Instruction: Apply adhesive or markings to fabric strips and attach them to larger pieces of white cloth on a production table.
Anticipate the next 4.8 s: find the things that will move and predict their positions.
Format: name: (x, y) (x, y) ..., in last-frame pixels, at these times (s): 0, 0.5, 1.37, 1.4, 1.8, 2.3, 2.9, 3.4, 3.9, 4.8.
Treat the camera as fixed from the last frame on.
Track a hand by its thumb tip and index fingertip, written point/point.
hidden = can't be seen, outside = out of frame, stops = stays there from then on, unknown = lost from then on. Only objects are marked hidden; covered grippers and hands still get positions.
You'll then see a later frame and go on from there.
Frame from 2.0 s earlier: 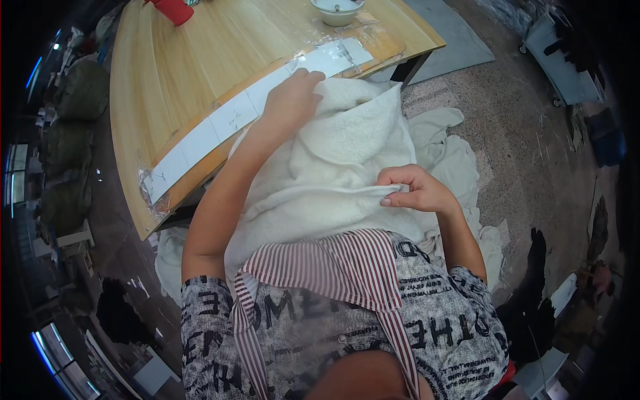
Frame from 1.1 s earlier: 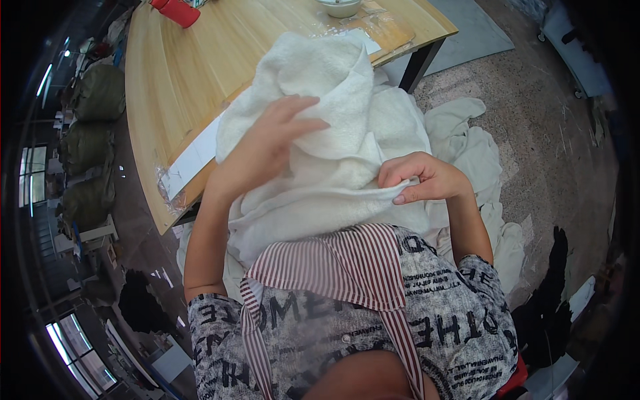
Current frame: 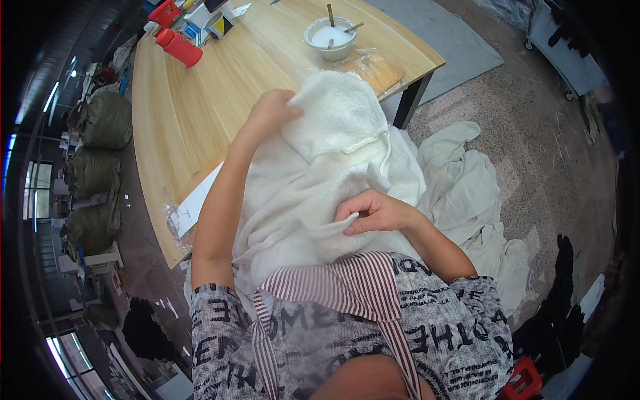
white fleece garment: (320, 170) (308, 184) (295, 179) (293, 177) (297, 175) (276, 167) (285, 177) (314, 183) (306, 199) (164, 81)
left hand: (296, 106)/(290, 102) (293, 162)/(297, 152) (320, 104)/(320, 100) (312, 95)/(312, 91) (282, 123)/(288, 112) (242, 140)/(236, 134) (265, 148)/(255, 138) (283, 152)/(277, 139) (294, 164)/(288, 143) unknown
right hand: (347, 236)/(337, 230) (342, 222)/(337, 218) (316, 213)/(307, 201) (319, 201)/(311, 190) (295, 120)/(293, 103) (304, 42)/(306, 38) (335, 63)/(336, 56) (363, 107)/(364, 102) (307, 151)/(299, 144) unknown

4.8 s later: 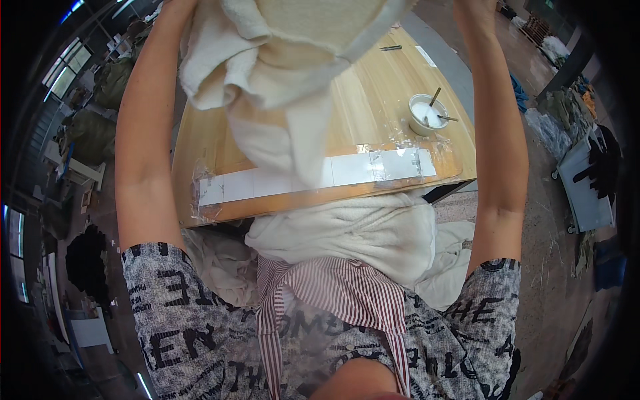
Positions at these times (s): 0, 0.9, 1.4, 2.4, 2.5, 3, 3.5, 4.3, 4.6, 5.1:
white fleece garment: (285, 60) (303, 107) (287, 133) (293, 138) stops
thin applicator stick: (428, 120) (428, 120) (428, 120) (428, 120) (428, 120) (428, 120) (431, 121) (404, 163) (391, 169) (355, 172)
left hand: outside (251, 139)/(247, 145) (212, 190)/(210, 194) (350, 177)/(359, 170) (350, 174)/(355, 168) (374, 201)/(369, 174) (380, 207)/(378, 173) (383, 204)/(384, 176) (383, 205)/(383, 176) (383, 198)/(381, 172)
right hand: outside (381, 165)/(378, 159) (379, 180)/(375, 174) (376, 176)/(375, 170) (376, 176)/(374, 169) (382, 181)/(379, 172) (426, 125)/(429, 119) (422, 161)/(418, 161) (405, 166)/(402, 167) (369, 166)/(368, 167)

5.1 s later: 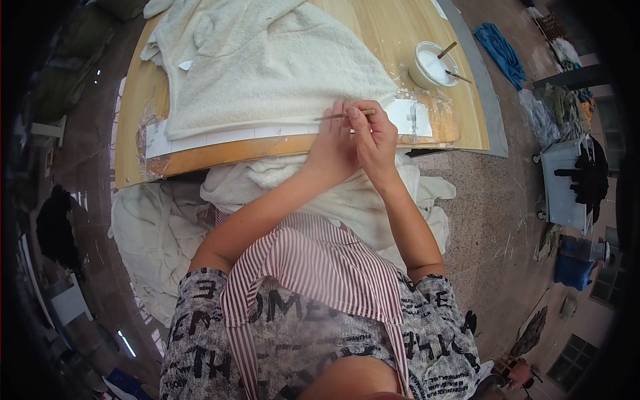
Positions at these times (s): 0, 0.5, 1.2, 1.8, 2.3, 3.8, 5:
white fleece garment: (265, 65) (265, 65) (265, 65) (258, 54) (232, 45) hidden hidden
white fleece garment: (335, 200) (335, 200) (335, 200) (335, 200) (335, 200) (271, 192) (306, 220)
thin applicator stick: (338, 116) (280, 105) (205, 130) (397, 63) (446, 73) (453, 89) (453, 89)
left hand: (361, 146)/(363, 117) (366, 150)/(365, 118) (370, 152)/(373, 123) (251, 69)/(239, 40) (88, 81)/(85, 82) (213, 185)/(218, 151) (184, 202)/(178, 174)
right hand: (352, 110)/(351, 110) (293, 99)/(293, 101) (227, 125)/(225, 120) (425, 78)/(418, 70) (431, 81)/(441, 72) (262, 180)/(247, 145) (203, 220)/(169, 193)

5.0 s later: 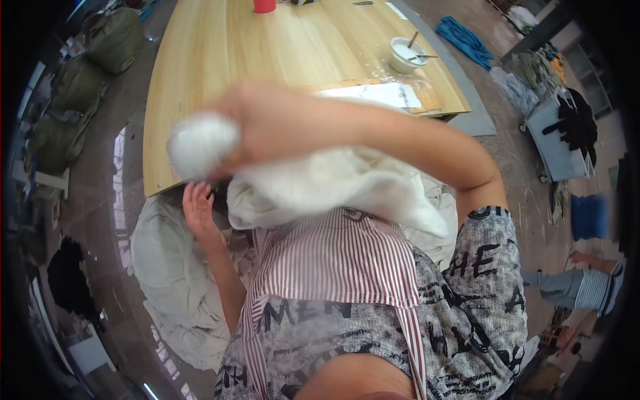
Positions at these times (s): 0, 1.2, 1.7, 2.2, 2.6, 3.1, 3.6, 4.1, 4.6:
white fleece garment: (315, 180) (277, 187) (289, 198) (295, 181) (288, 183) (299, 192) (293, 194) (286, 193) (288, 197)
left hand: (201, 207)/(193, 186) (179, 145)/(189, 134) (168, 190)/(172, 181) (183, 166)/(183, 162) (176, 166)/(175, 164) (325, 128)/(332, 130) (330, 143)/(338, 144) (332, 149)/(339, 163) (331, 147)/(337, 162)
right hand: (232, 161)/(204, 144) (288, 136)/(272, 120) (402, 136)/(387, 124) (379, 106)/(380, 105) (374, 111)/(377, 108) (377, 121)/(375, 114) (352, 114)/(352, 113) (332, 119)/(338, 131) (345, 152)/(344, 136)

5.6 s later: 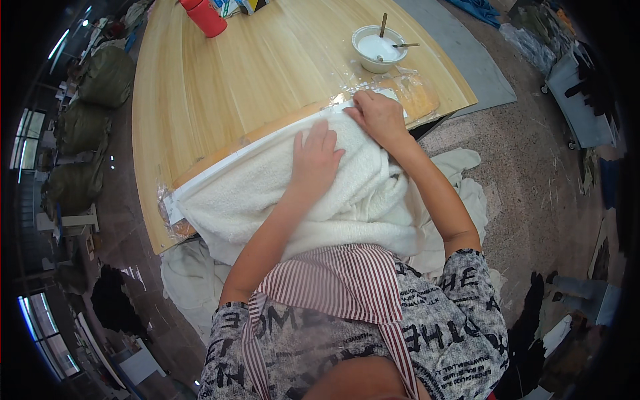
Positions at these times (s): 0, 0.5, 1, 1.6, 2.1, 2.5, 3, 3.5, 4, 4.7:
thin applicator stick: (380, 58) (376, 47) (353, 104) (324, 115) (277, 133) (240, 151) (205, 179) (336, 48) (378, 57) (378, 57)
left hand: (339, 153)/(332, 134) (346, 159)/(334, 129) (349, 160)/(338, 130) (354, 156)/(342, 129) (348, 150)/(340, 130) (364, 155)/(350, 126) (365, 152)/(352, 125) (362, 154)/(349, 127) (353, 155)/(343, 129) (247, 174)/(233, 156)
right hand: (347, 112)/(355, 103) (373, 46)/(378, 44) (369, 98)/(367, 97) (336, 109)/(335, 108) (283, 128)/(286, 127) (247, 147)/(250, 142) (217, 176)/(214, 172) (354, 54)/(353, 48) (352, 112)/(351, 109) (351, 116)/(353, 112)

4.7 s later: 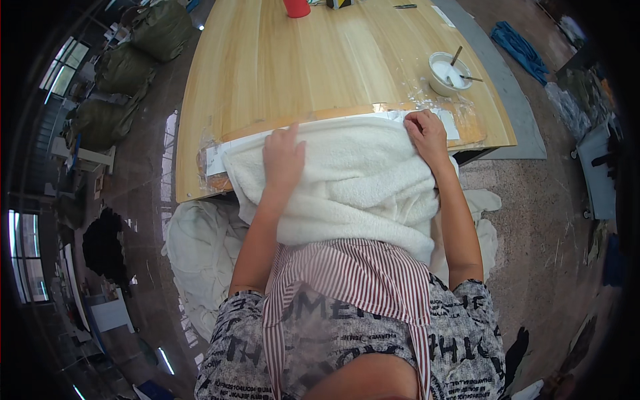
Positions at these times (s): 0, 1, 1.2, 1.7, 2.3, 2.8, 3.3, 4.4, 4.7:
white fleece garment: (340, 180) (377, 243) (384, 238) (368, 216) (307, 168) (346, 181) (352, 185) (374, 196) (368, 200)
left hand: (298, 149)/(289, 129) (375, 174)/(373, 166) (371, 170)/(370, 172) (402, 182)/(400, 153) (331, 45)/(348, 41) (372, 210)/(373, 189) (378, 159)/(399, 170) (385, 196)/(391, 183) (376, 178)/(375, 162)
right hand: (409, 125)/(411, 121) (495, 370)/(495, 354) (505, 352)/(502, 337) (471, 338)/(459, 319) (470, 318)/(458, 297) (401, 247)/(401, 235) (402, 199)/(407, 178) (454, 160)/(443, 148) (447, 169)/(441, 157)

